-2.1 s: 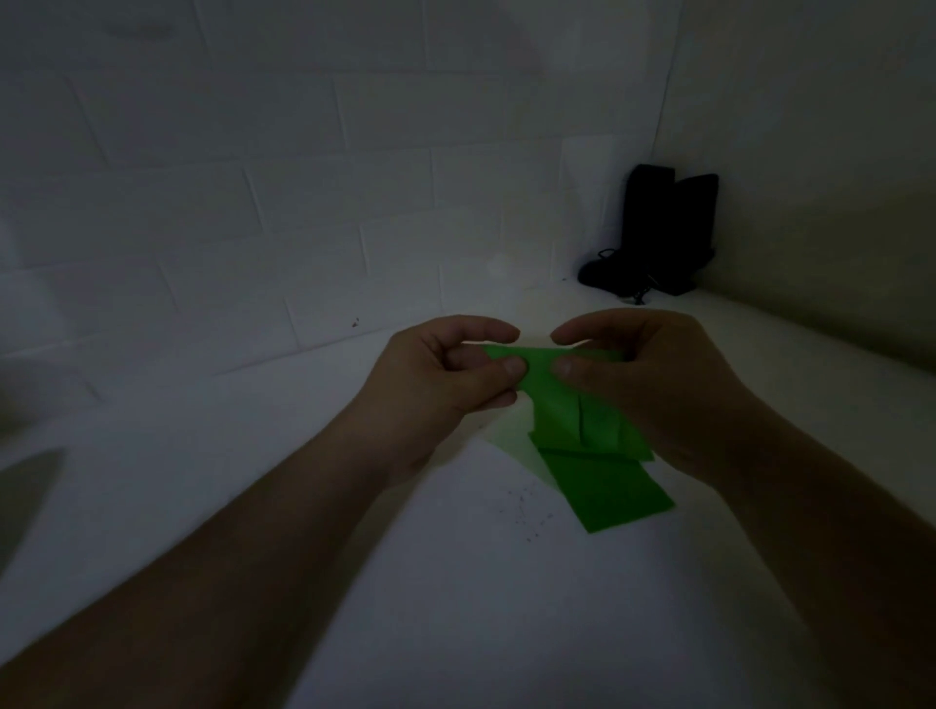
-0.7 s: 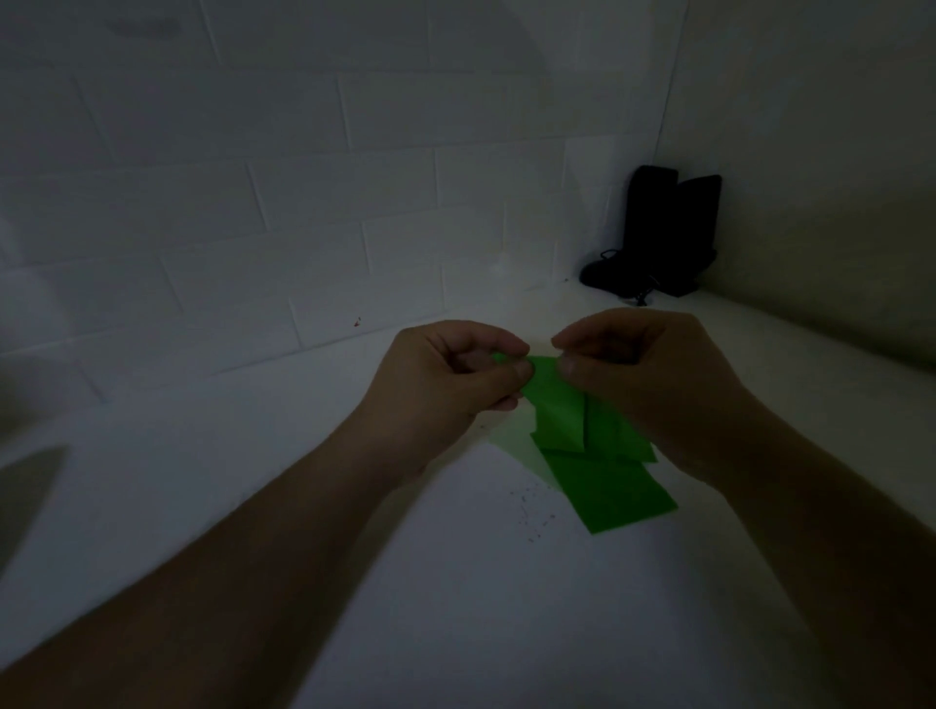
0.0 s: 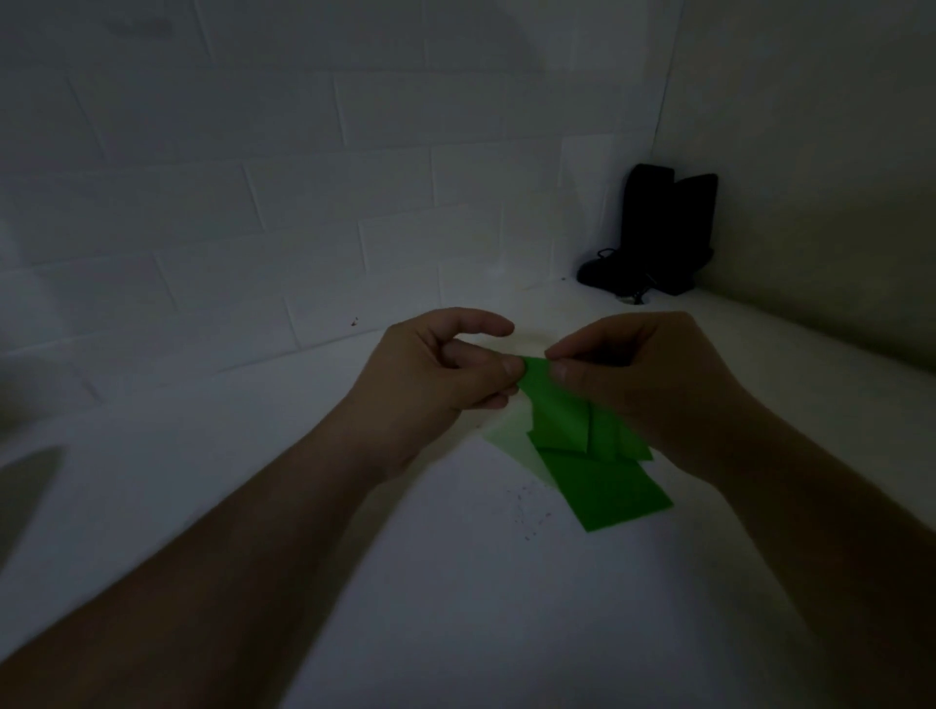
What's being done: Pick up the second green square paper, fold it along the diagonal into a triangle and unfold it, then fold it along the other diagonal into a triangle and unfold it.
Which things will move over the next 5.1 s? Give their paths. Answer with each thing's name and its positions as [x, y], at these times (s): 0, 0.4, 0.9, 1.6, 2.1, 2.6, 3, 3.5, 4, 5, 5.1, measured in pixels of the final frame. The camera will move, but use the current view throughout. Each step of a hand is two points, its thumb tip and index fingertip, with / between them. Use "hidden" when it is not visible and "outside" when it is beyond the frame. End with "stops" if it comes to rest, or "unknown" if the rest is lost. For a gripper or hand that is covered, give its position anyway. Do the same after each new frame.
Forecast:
green square paper: [569, 402] [572, 404] [568, 402] [568, 363] [532, 295] [574, 298] [576, 303] [561, 307] stops
left hand: [510, 369]/[507, 335] [482, 357]/[500, 333] [510, 354]/[497, 310] [505, 369]/[520, 337] [484, 336]/[482, 310] [534, 368]/[535, 356] [529, 353]/[531, 325] [525, 351]/[510, 302] [531, 376]/[505, 293] [524, 381]/[525, 345] [526, 376]/[540, 337]
right hand: [553, 371]/[549, 357] [557, 374]/[552, 359] [558, 368]/[556, 356] [584, 322]/[574, 312] [539, 362]/[534, 328] [549, 346]/[555, 318] [554, 356]/[554, 328] [538, 365]/[539, 324] [543, 369]/[550, 311] [568, 345]/[572, 291] [568, 343]/[571, 290]

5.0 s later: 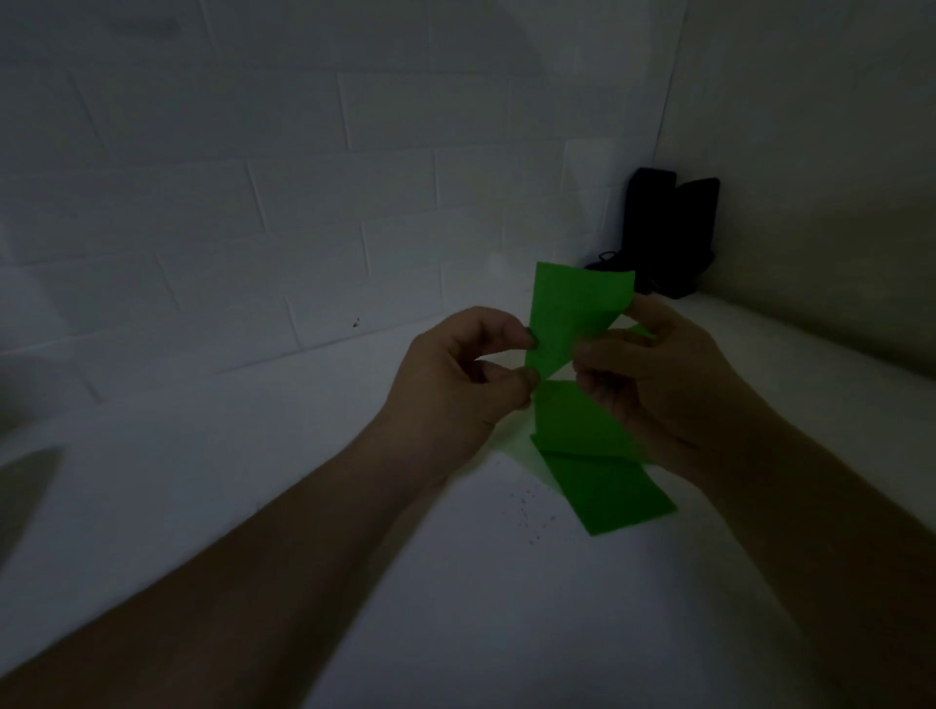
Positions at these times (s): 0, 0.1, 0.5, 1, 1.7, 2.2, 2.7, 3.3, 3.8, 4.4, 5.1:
green square paper: [572, 310] [572, 310] [572, 309] [566, 308] [570, 308] [567, 310] [564, 310] [562, 312] [559, 309] [534, 315] [578, 292]
left hand: [528, 383]/[530, 348] [530, 379]/[545, 340] [529, 372]/[541, 312] [519, 372]/[529, 314] [533, 384]/[542, 317] [527, 385]/[537, 316] [525, 379]/[536, 311] [521, 377]/[536, 308] [515, 373]/[495, 283] [534, 367]/[488, 274] [527, 357]/[471, 276]
right hand: [572, 348]/[576, 294] [572, 346]/[575, 293] [587, 334]/[591, 289] [615, 315]/[640, 280] [546, 367]/[550, 320] [568, 353]/[561, 314] [585, 332]/[596, 292] [609, 325]/[638, 273] [569, 343]/[578, 296] [546, 354]/[564, 297] [587, 325]/[599, 282]

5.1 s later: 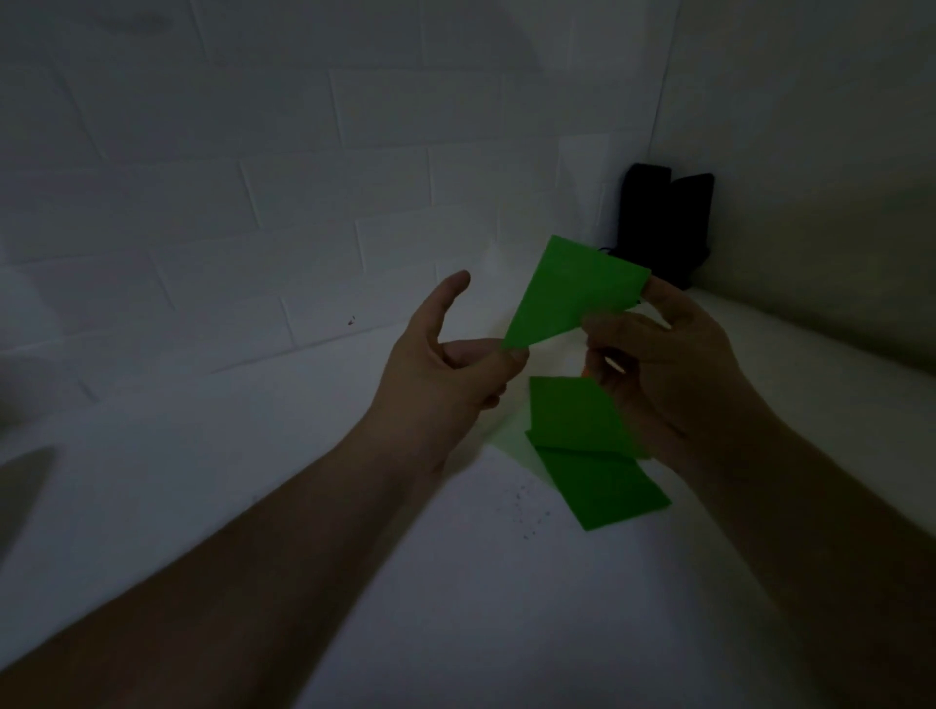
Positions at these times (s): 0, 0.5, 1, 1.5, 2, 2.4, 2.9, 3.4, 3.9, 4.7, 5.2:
green square paper: [572, 288] [576, 292] [528, 333] [525, 342] [530, 324] [525, 313] [525, 308] [528, 319] [526, 319] [527, 353] [533, 377]
left hand: [521, 353]/[465, 273] [459, 346]/[457, 295] [503, 349]/[509, 354] [490, 339]/[502, 340] [489, 343]/[504, 323] [503, 354]/[506, 331] [494, 332]/[498, 329] [494, 333]/[498, 337] [479, 361]/[508, 327] [508, 342]/[513, 323] [516, 356]/[525, 345]
right hand: [580, 321]/[593, 277] [591, 320]/[601, 281] [559, 357]/[570, 291] [579, 336]/[577, 288] [559, 345]/[554, 323] [553, 358]/[558, 333] [563, 330]/[565, 330] [564, 332]/[580, 319] [566, 335]/[568, 316] [568, 329]/[569, 327] [553, 355]/[559, 313]

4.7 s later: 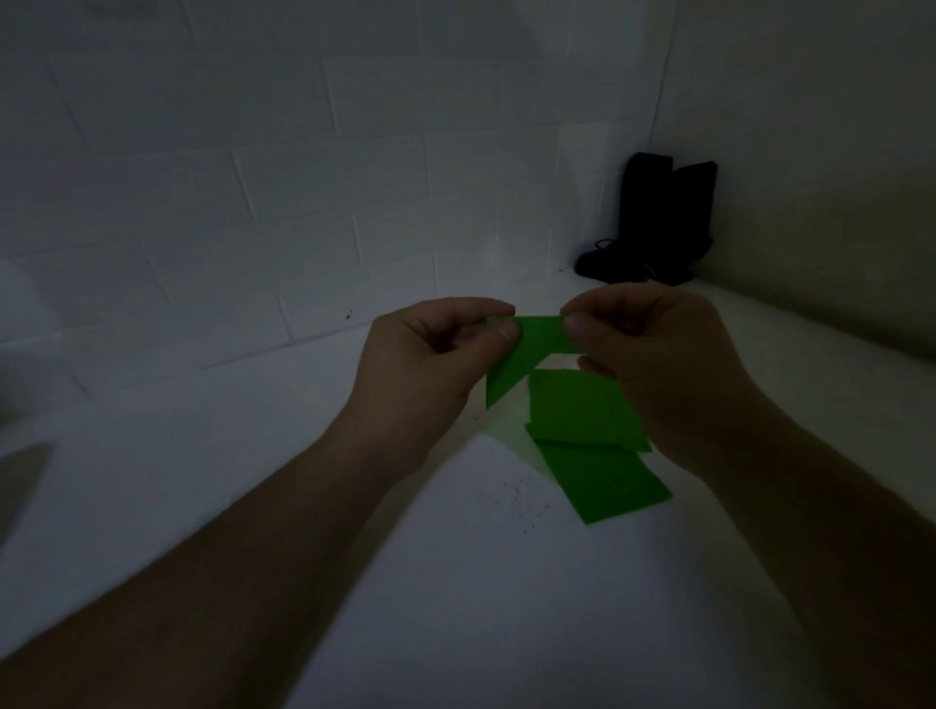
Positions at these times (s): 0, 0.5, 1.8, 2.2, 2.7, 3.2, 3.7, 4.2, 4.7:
green square paper: [525, 344] [532, 368] [529, 380] [531, 373] [527, 374] [512, 362] [516, 366] [520, 357] [534, 350]
left hand: [506, 333]/[511, 314] [514, 348]/[523, 336] [520, 353]/[515, 362] [503, 345]/[515, 351] [509, 347]/[517, 352] [495, 340]/[499, 349] [492, 345]/[503, 352] [496, 341]/[502, 347] [496, 362]/[491, 347]
right hand: [567, 320]/[568, 317] [552, 346]/[558, 303] [554, 354]/[566, 276] [558, 349]/[573, 274] [561, 360]/[575, 282] [571, 345]/[592, 268] [560, 355]/[572, 277] [570, 355]/[589, 271] [583, 297]/[564, 294]

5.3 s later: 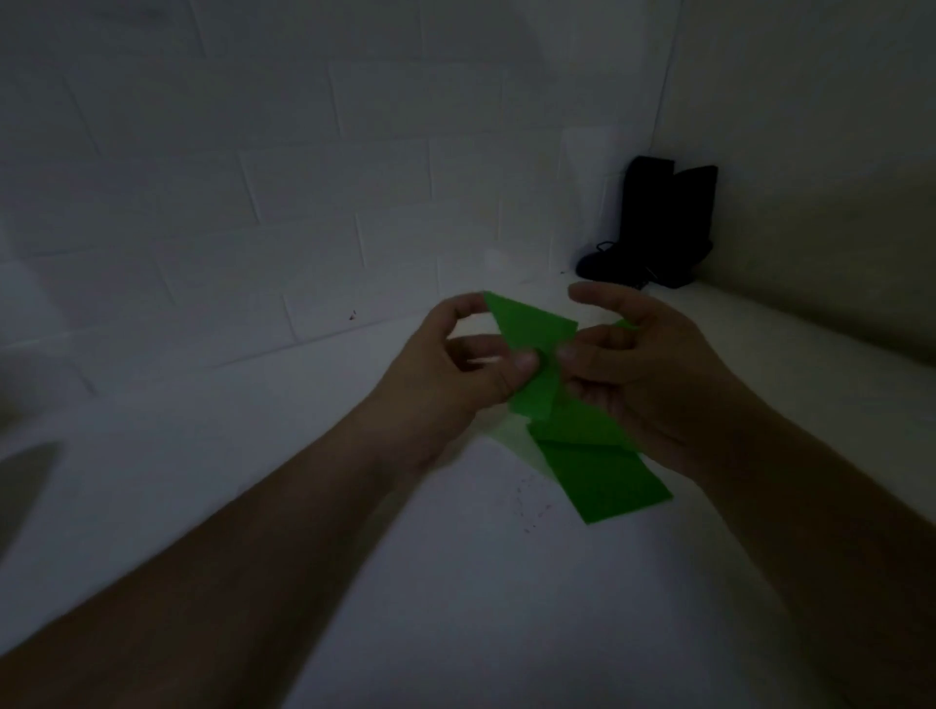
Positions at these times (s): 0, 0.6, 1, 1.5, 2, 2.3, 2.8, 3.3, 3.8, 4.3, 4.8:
green square paper: [535, 344] [535, 358] [527, 346] [532, 345] [526, 351] [526, 377] [527, 388] [539, 355] [562, 375] [532, 346] [525, 350]
left hand: [531, 365]/[505, 307] [536, 399]/[514, 334] [527, 386]/[523, 332] [518, 357]/[534, 335] [513, 369]/[530, 343] [513, 354]/[530, 359] [538, 377]/[532, 334] [531, 373]/[527, 314] [520, 373]/[522, 351] [488, 352]/[512, 341] [498, 359]/[510, 339]
right hand: [561, 356]/[563, 293] [560, 356]/[556, 304] [546, 384]/[533, 318] [537, 376]/[535, 316] [562, 347]/[544, 308] [556, 337]/[544, 349] [536, 366]/[531, 365] [558, 356]/[539, 340] [562, 347]/[564, 328] [609, 286]/[594, 274] [564, 370]/[532, 355]

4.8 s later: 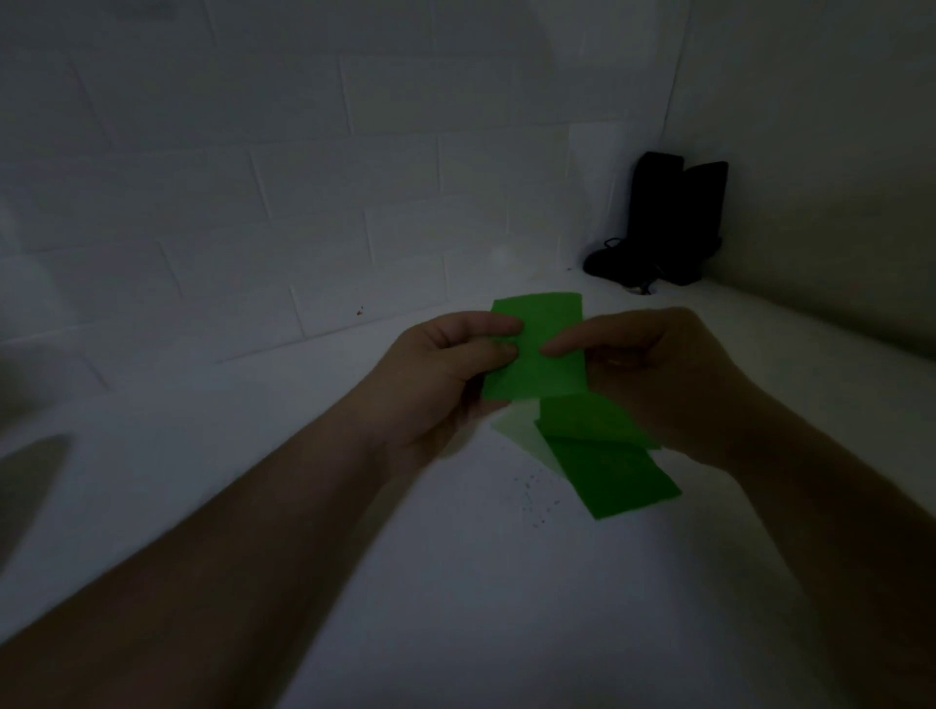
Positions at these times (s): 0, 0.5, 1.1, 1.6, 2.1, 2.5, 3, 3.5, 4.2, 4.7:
green square paper: [535, 345] [538, 336] [539, 308] [549, 287] [555, 279] [549, 296] [543, 304] [551, 318] [536, 316] [558, 328]
left hand: [508, 354]/[520, 334] [520, 369]/[542, 356] [520, 364]/[523, 336] [513, 348]/[510, 330] [526, 336]/[503, 327] [522, 344]/[496, 320] [523, 354]/[525, 355] [524, 364]/[521, 362] [507, 359]/[506, 358] [526, 360]/[518, 332]
right hand: [574, 365]/[542, 350] [545, 387]/[542, 360] [557, 365]/[562, 339] [560, 355]/[574, 331] [564, 331]/[579, 314] [569, 330]/[609, 290] [565, 337]/[598, 273] [540, 370]/[589, 279] [568, 353]/[617, 268] [561, 353]/[554, 332]

